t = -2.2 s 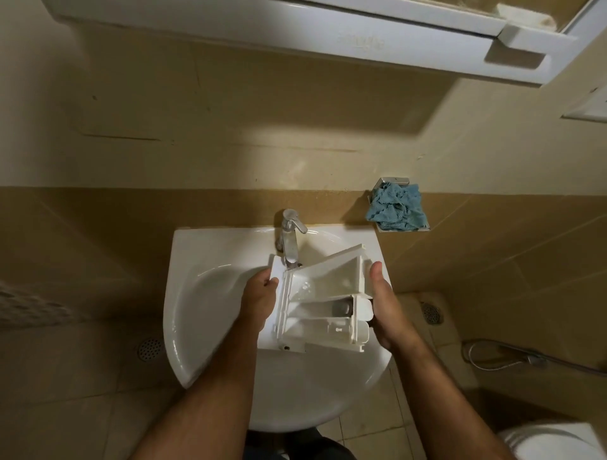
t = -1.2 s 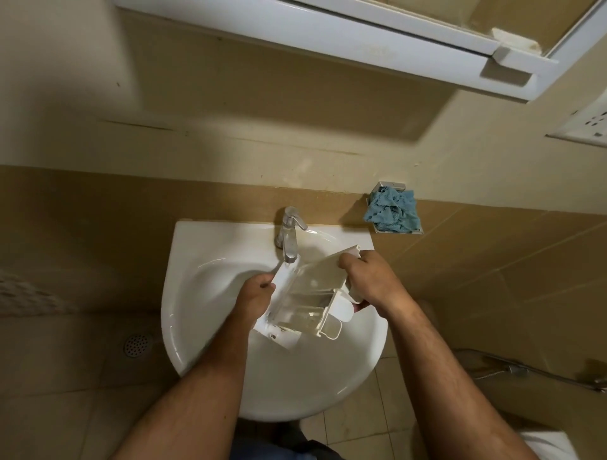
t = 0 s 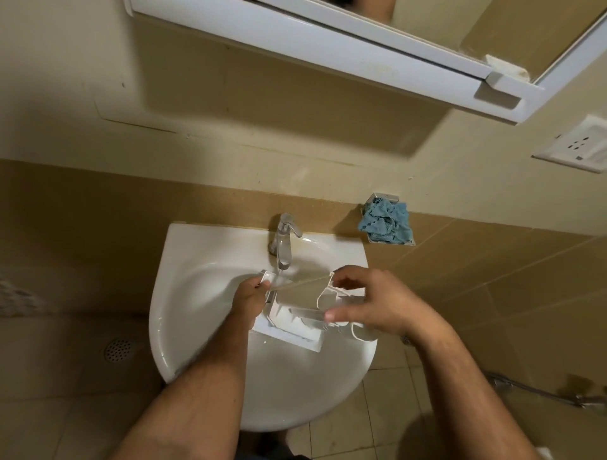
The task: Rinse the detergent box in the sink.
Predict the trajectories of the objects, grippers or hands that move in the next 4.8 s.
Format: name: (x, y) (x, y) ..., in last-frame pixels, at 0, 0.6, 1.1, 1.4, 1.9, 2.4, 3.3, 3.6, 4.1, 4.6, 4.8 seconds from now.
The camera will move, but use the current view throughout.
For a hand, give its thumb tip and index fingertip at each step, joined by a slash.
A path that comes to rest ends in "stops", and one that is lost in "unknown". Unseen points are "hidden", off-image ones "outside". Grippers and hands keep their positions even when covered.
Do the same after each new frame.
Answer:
white plastic detergent drawer: (305, 309) (310, 308) (315, 304) (320, 313) (309, 337) (304, 327) (297, 302) (293, 304) (308, 305) (279, 302) (273, 305)
left hand: (266, 282)/(271, 284) (270, 280)/(277, 285) (262, 280)/(271, 282) (268, 274)/(266, 273) (278, 269)/(281, 271) (262, 273)/(269, 278) (264, 277)/(263, 264) (265, 274)/(250, 261) (281, 277)/(262, 261) (248, 277)/(235, 264) (243, 279)/(229, 270)
right hand: (322, 317)/(327, 283) (324, 296)/(333, 287) (331, 278)/(343, 284) (343, 275)/(346, 289) (311, 310)/(334, 294) (303, 315)/(328, 310) (314, 295)/(307, 303) (310, 300)/(303, 308) (323, 298)/(323, 308) (296, 294)/(293, 301) (291, 294)/(287, 301)

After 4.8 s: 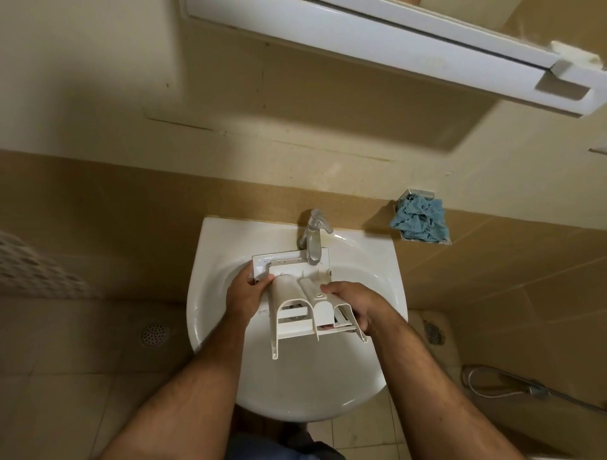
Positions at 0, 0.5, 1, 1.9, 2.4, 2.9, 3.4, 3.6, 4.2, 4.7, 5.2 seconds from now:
white plastic detergent drawer: (303, 300) (315, 303) (347, 297) (335, 322) (329, 311) (321, 311) (325, 317) (323, 309) (326, 314) (328, 305) (320, 303)
left hand: (274, 274)/(260, 263) (285, 273)/(280, 257) (288, 276)/(292, 275) (285, 249)/(286, 253) (277, 245)/(271, 249) (281, 252)/(273, 264) (241, 260)/(278, 292) (275, 277)/(279, 294) (280, 310)/(278, 292) (289, 293)/(283, 269) (245, 286)/(280, 294)
right hand: (321, 290)/(317, 296) (338, 300)/(330, 305) (369, 308)/(355, 304) (406, 279)/(364, 301) (386, 280)/(356, 291) (368, 291)/(354, 297) (364, 304)/(357, 275) (365, 305)/(358, 270) (389, 337)/(377, 297) (359, 290)/(363, 300) (352, 294)/(367, 273)

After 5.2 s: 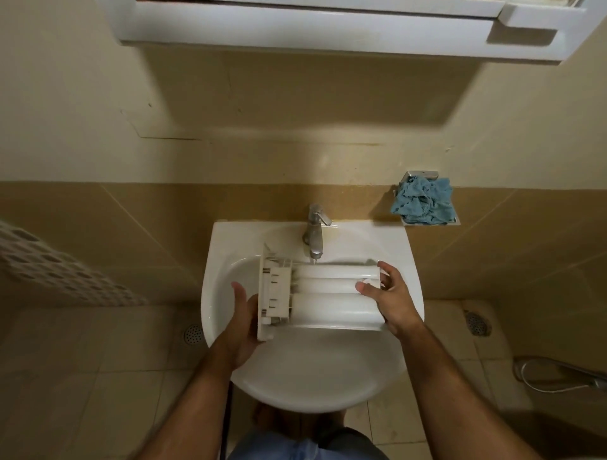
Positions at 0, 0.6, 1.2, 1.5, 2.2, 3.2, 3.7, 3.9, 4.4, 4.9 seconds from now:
white plastic detergent drawer: (322, 296) (335, 281) (316, 280) (306, 282) (280, 278) (303, 265) (327, 267) (323, 263) (325, 261) (320, 261)
left hand: (242, 283)/(281, 289) (290, 279)/(293, 285) (270, 278)/(274, 280) (261, 279)/(265, 281) (234, 273)/(238, 274) (260, 267)/(265, 267) (285, 268)/(288, 270) (282, 269)/(284, 270) (284, 277)/(282, 274) (277, 275)/(278, 274)
right hand: (355, 285)/(372, 263) (367, 277)/(379, 257) (351, 275)/(371, 256) (330, 285)/(354, 264) (309, 285)/(329, 269) (343, 265)/(353, 254) (364, 265)/(378, 257) (358, 262)/(375, 252) (330, 273)/(362, 277) (312, 264)/(329, 276)

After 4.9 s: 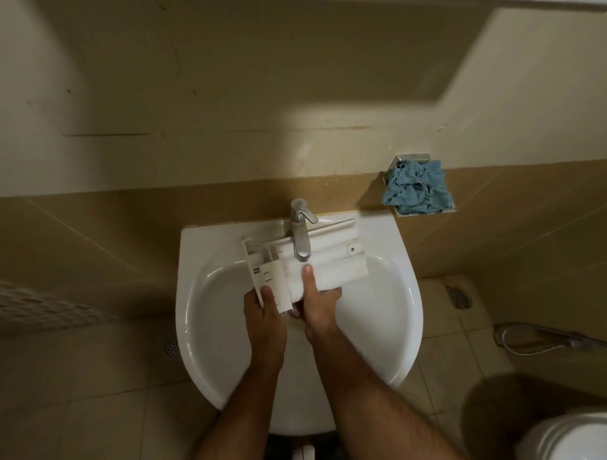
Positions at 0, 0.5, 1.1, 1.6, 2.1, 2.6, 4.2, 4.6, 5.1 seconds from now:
white plastic detergent drawer: (308, 263) (269, 287) (281, 315) (321, 304) (340, 302) (349, 298) (325, 277) (287, 324) (279, 360)
left hand: (262, 286)/(263, 283) (229, 318)/(233, 313) (246, 350)/(257, 351) (267, 326)/(276, 329) (287, 292)/(295, 302) (305, 270)/(320, 282) (321, 228)/(338, 253) (254, 254)/(292, 255) (243, 286)/(266, 291)
right hand: (300, 267)/(319, 276) (327, 276)/(313, 281) (326, 279)/(337, 284) (362, 275)/(362, 265) (457, 313)/(368, 311) (334, 354)/(344, 362) (303, 384)/(296, 371) (310, 394)/(302, 399) (305, 376)/(310, 360)

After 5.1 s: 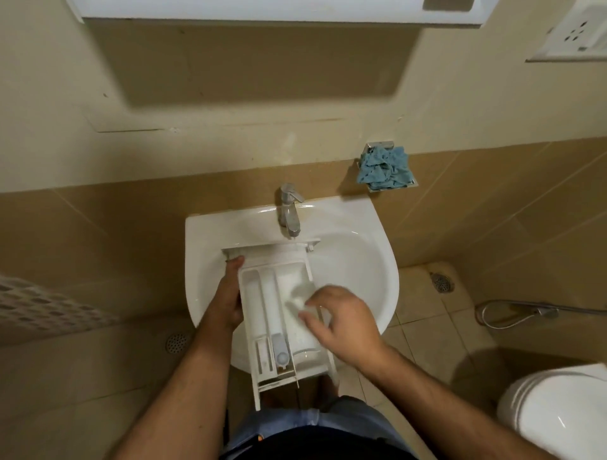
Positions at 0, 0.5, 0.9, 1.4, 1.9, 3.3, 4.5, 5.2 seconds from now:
white plastic detergent drawer: (278, 316) (305, 295) (311, 294) (294, 298) (292, 300) (291, 224) outside outside
chrome faucet lever: (294, 193) (294, 193) (294, 193) (294, 193) (289, 195) hidden (297, 250) (297, 250)
left hand: (245, 256)/(264, 261) (275, 242)/(289, 255) (292, 261)/(296, 263) (268, 267)/(269, 268) (263, 267)/(263, 269) (241, 219)/(233, 195) (217, 48)/outside (223, 9)/outside
right hand: (300, 312)/(303, 303) (325, 277)/(323, 276) (336, 272)/(335, 273) (320, 224)/(317, 209) (286, 211)/(290, 219) (341, 221)/(324, 204) (444, 80)/outside (485, 36)/outside

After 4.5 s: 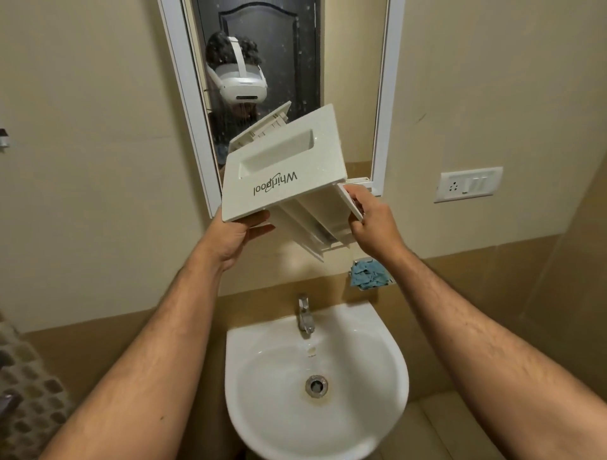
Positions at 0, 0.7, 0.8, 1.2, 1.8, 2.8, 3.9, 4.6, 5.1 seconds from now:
white plastic detergent drawer: (296, 190) (296, 177) (297, 187) (321, 229) (322, 266) (310, 285) (308, 300) (332, 309) (319, 318)
left hand: (267, 219)/(266, 190) (269, 210)/(269, 183) (269, 217)/(269, 190) (289, 272)/(288, 248) (245, 242)/(295, 266) (260, 301)/(265, 275) (261, 327)/(270, 316) (267, 297)/(276, 314) (295, 310)/(317, 318)
right hand: (349, 218)/(341, 185) (355, 204)/(348, 174) (354, 211)/(346, 181) (354, 199)/(336, 194) (322, 217)/(309, 221) (333, 277)/(333, 260) (326, 273)/(321, 240) (372, 276)/(371, 273) (358, 324)/(355, 319)

